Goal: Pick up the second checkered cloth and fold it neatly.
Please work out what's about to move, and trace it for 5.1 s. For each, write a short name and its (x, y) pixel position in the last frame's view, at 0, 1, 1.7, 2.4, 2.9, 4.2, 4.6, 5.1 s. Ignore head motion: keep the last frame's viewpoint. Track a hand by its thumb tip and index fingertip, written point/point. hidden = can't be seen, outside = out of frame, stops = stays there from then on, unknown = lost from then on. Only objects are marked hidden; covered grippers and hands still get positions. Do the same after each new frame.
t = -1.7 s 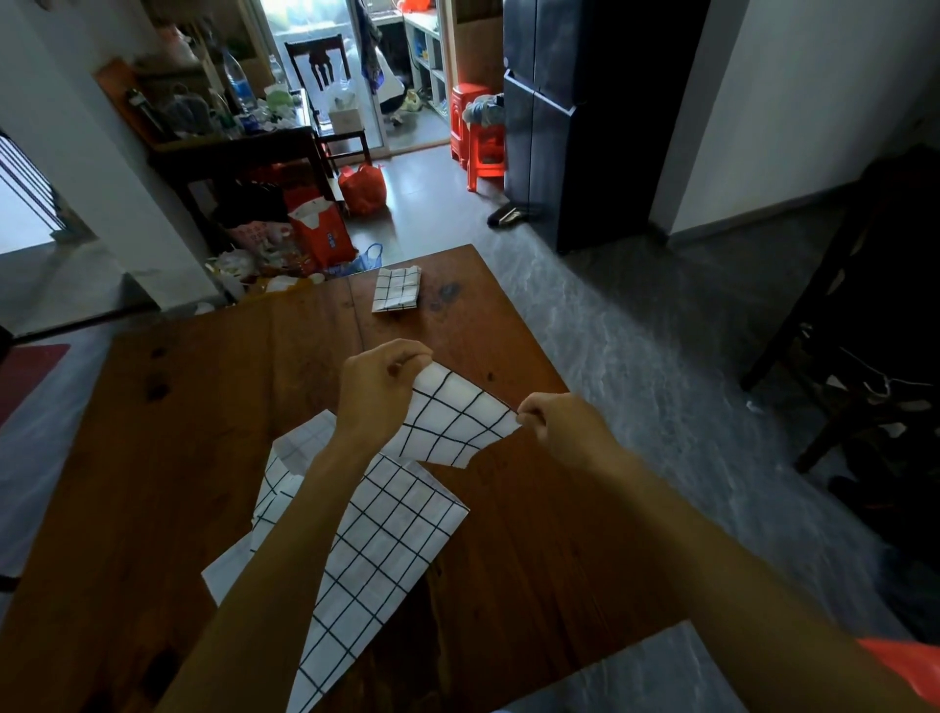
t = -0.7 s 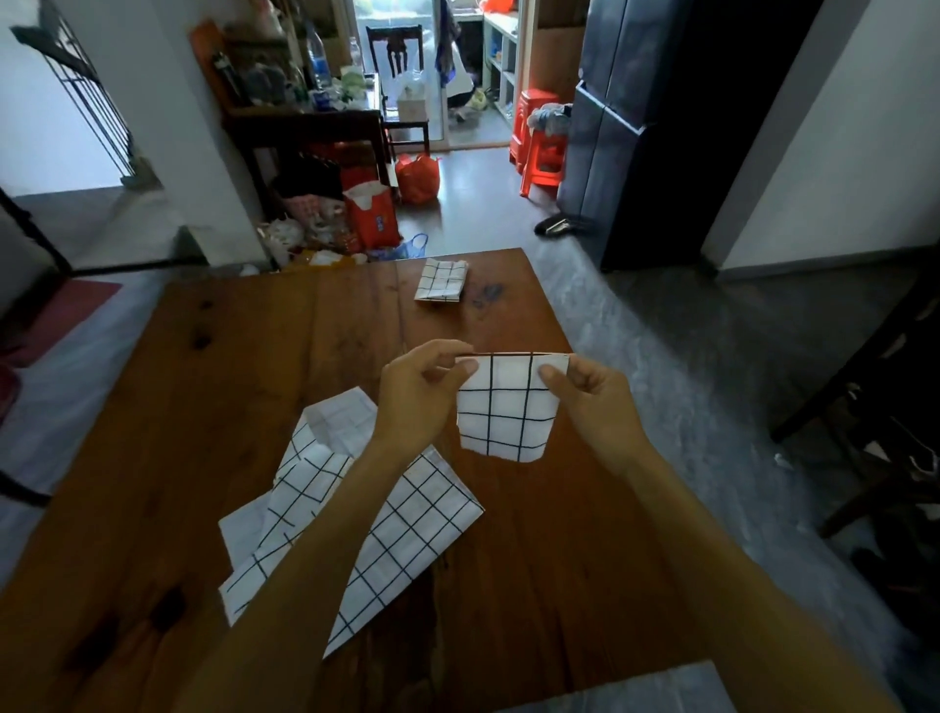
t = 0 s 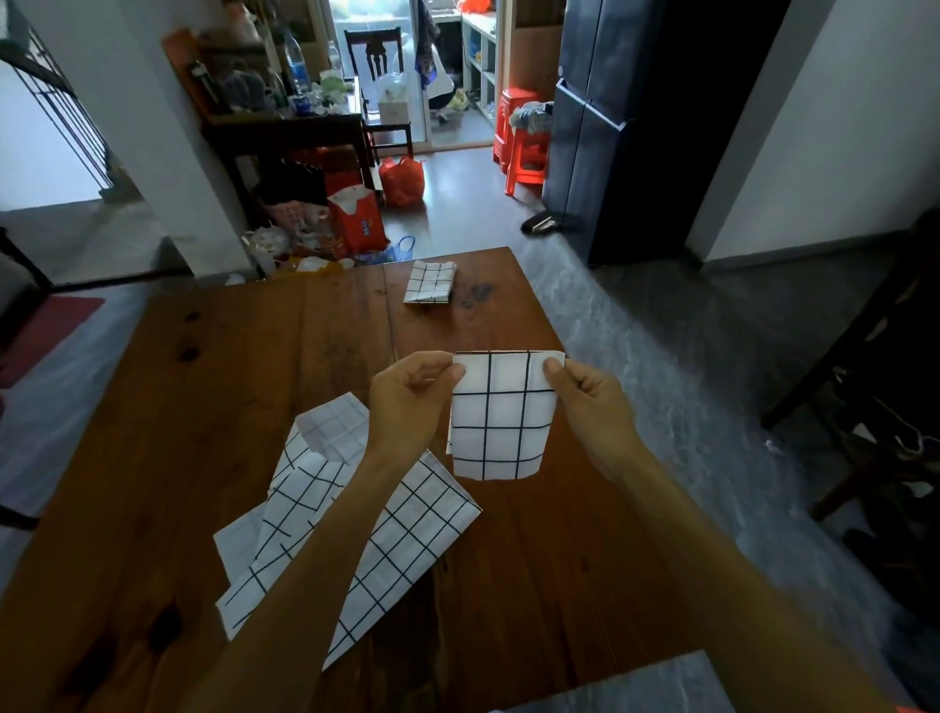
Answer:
white checkered cloth: (502, 415) (480, 414) (472, 439) (535, 491) (647, 533) (695, 338) (619, 277) (571, 222)
left hand: (460, 368)/(457, 354) (454, 333)/(460, 345) (451, 364)/(456, 368) (469, 459)/(474, 454) (665, 532)/(666, 514) (744, 281)/(732, 271) (661, 220)/(647, 212) (605, 159)/(592, 155)
right hand: (550, 362)/(529, 368) (525, 404)/(553, 439) (474, 397)/(483, 417) (538, 466)/(536, 457) (727, 549)/(723, 530) (762, 287)/(762, 279) (675, 222)/(670, 216) (618, 155)/(610, 145)

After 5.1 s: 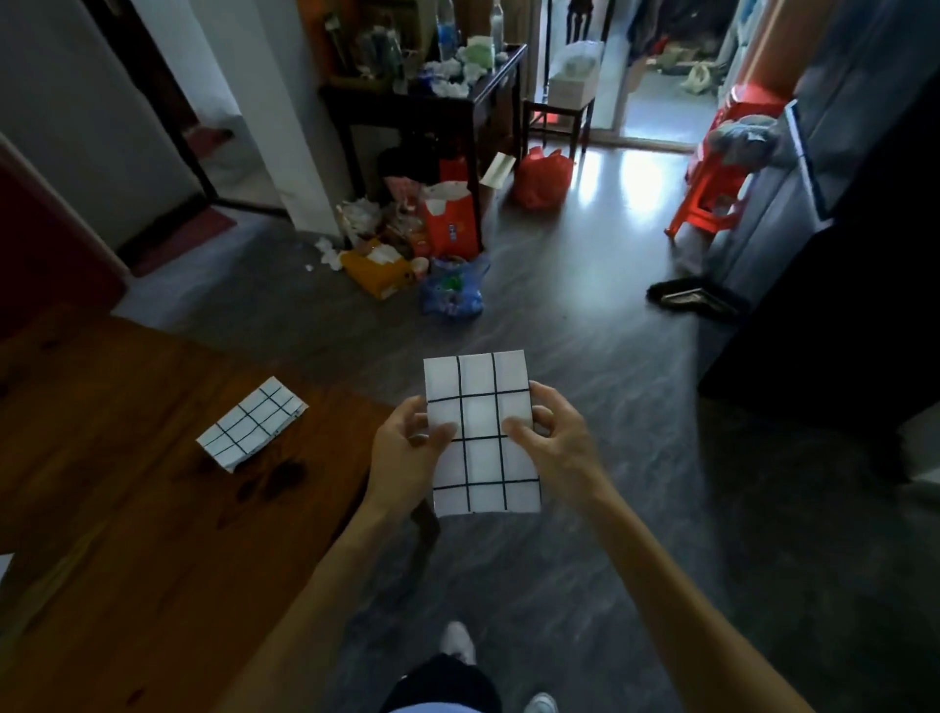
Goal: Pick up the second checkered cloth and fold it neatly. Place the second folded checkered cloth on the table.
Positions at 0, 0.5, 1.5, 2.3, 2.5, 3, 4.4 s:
white checkered cloth: (480, 432) (451, 307) (295, 282) (197, 406) (209, 403) stops
left hand: (454, 421)/(445, 396) (419, 273)/(406, 264) (278, 261)/(264, 264) (148, 404)/(120, 431) (129, 398)/(116, 417) (155, 316)/(155, 346) outside
right hand: (506, 417)/(514, 380) (455, 269)/(451, 247) (285, 234)/(257, 228) (154, 358)/(131, 363) (126, 358)/(107, 368) (140, 313)/(130, 333) outside

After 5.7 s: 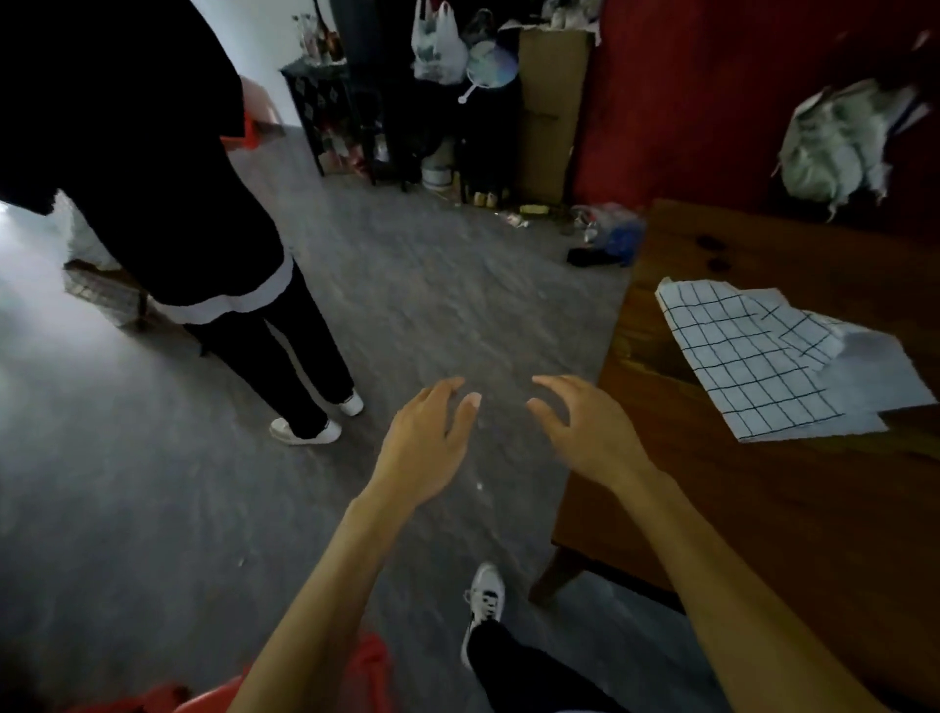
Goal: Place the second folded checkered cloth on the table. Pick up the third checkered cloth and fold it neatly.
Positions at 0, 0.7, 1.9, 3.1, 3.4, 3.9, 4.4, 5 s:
white checkered cloth: (749, 365) (749, 365) (719, 350) (799, 276) (871, 262) outside outside (800, 320)
left hand: (475, 396)/(461, 383) (574, 231)/(573, 235) (741, 294)/(762, 289) (864, 174)/(860, 177) outside outside outside (727, 238)/(736, 239)
right hand: (531, 397)/(535, 375) (609, 253)/(622, 252) (773, 305)/(790, 313) (864, 259)/(868, 270) outside outside outside (697, 331)/(710, 330)

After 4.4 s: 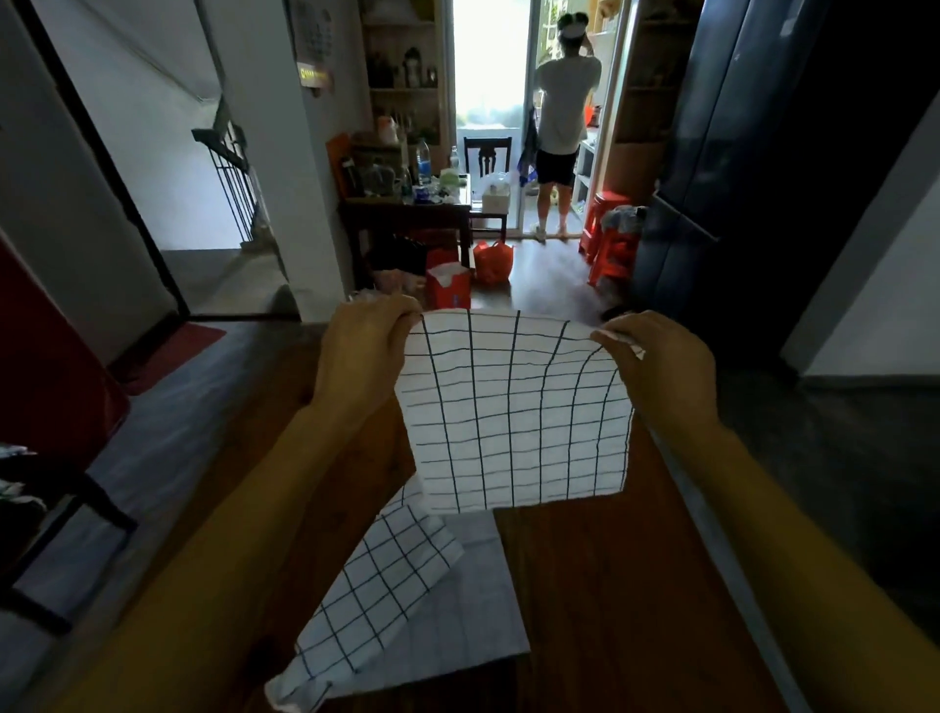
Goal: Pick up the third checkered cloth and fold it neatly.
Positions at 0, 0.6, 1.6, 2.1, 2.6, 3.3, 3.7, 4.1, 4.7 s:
white checkered cloth: (514, 412) (511, 573) (566, 679) (566, 667) stops
left hand: (407, 312)/(419, 306) (395, 665)/(408, 649) (488, 571)/(492, 572) (484, 583)/(479, 559) (522, 661)/(504, 615) outside/(513, 659) (520, 711)/(501, 653) stops
right hand: (596, 333)/(601, 330) (622, 693)/(608, 672) (637, 631)/(646, 639) (622, 607)/(632, 586) (579, 697)/(590, 657) outside/(572, 674) outside/(601, 677) outside/(572, 664) outside/(608, 678)

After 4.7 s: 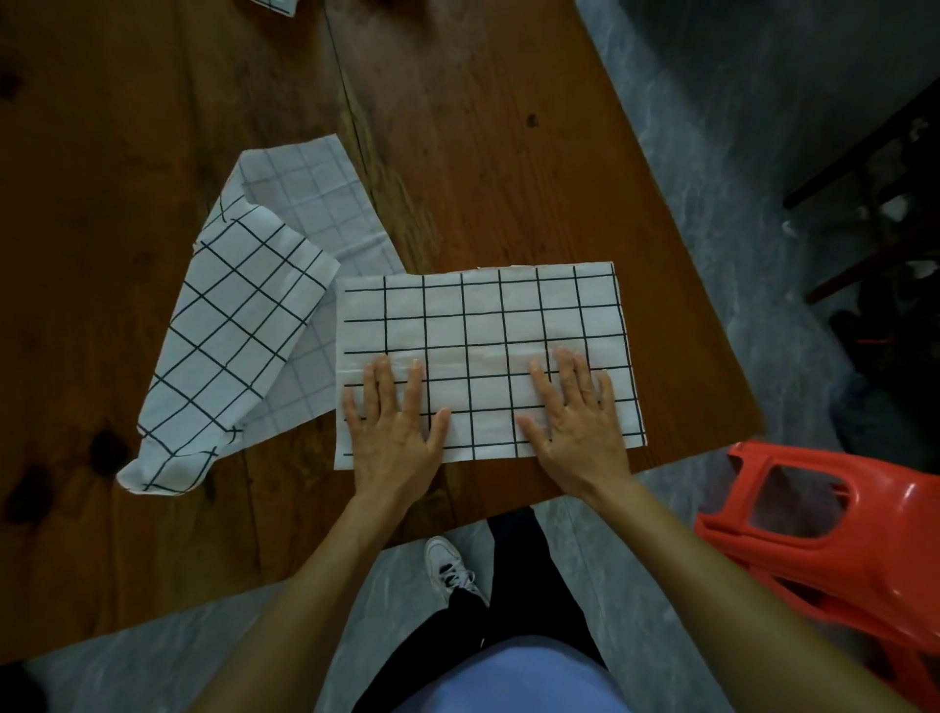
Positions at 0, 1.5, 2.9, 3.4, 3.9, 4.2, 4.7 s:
white checkered cloth: (486, 365) (490, 364) (487, 370) (565, 339) (637, 314) (680, 254) (578, 260)
left hand: (444, 409)/(411, 359) (465, 456)/(460, 454) (384, 317)/(381, 289) (489, 324)/(455, 333) (547, 196)/(519, 155) (666, 145)/(654, 108) (554, 127)/(559, 132)
right hand: (521, 411)/(540, 356) (506, 422)/(504, 375) (588, 324)/(537, 306) (740, 225)/(708, 209) (684, 193)/(667, 156) (712, 146)/(651, 129) (658, 84)/(626, 81)

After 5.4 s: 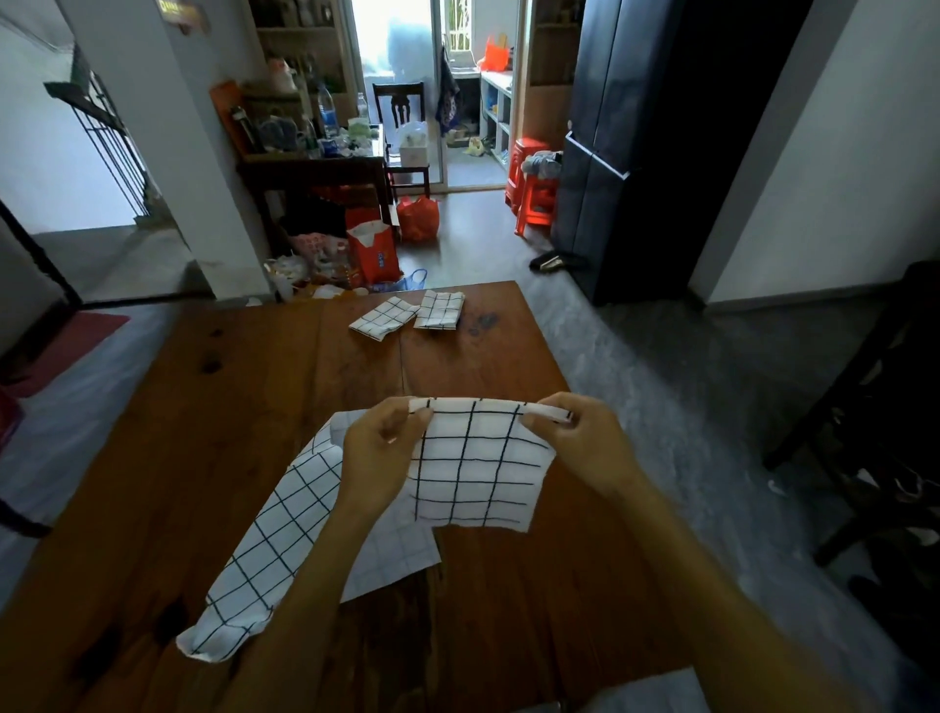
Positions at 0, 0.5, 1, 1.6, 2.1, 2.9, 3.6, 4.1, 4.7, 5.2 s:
white checkered cloth: (477, 463) (484, 465) (481, 456) (469, 464) (482, 444) (467, 481) (458, 463) (439, 481) (484, 480) (493, 484)
left hand: (424, 412)/(433, 407) (412, 413)/(415, 409) (409, 418)/(415, 405) (450, 432)/(459, 423) (432, 462)/(441, 460) (418, 425)/(407, 458) (395, 420)/(393, 412) (388, 474)/(386, 470) (446, 451)/(446, 442) (455, 467)/(457, 452)
right hand: (524, 416)/(525, 417) (537, 399)/(533, 414) (544, 396)/(529, 393) (475, 387)/(470, 393) (489, 362)/(479, 362) (513, 412)/(510, 410) (513, 416)/(512, 415) (483, 443)/(480, 437) (507, 425)/(507, 425) (523, 450)/(520, 443)

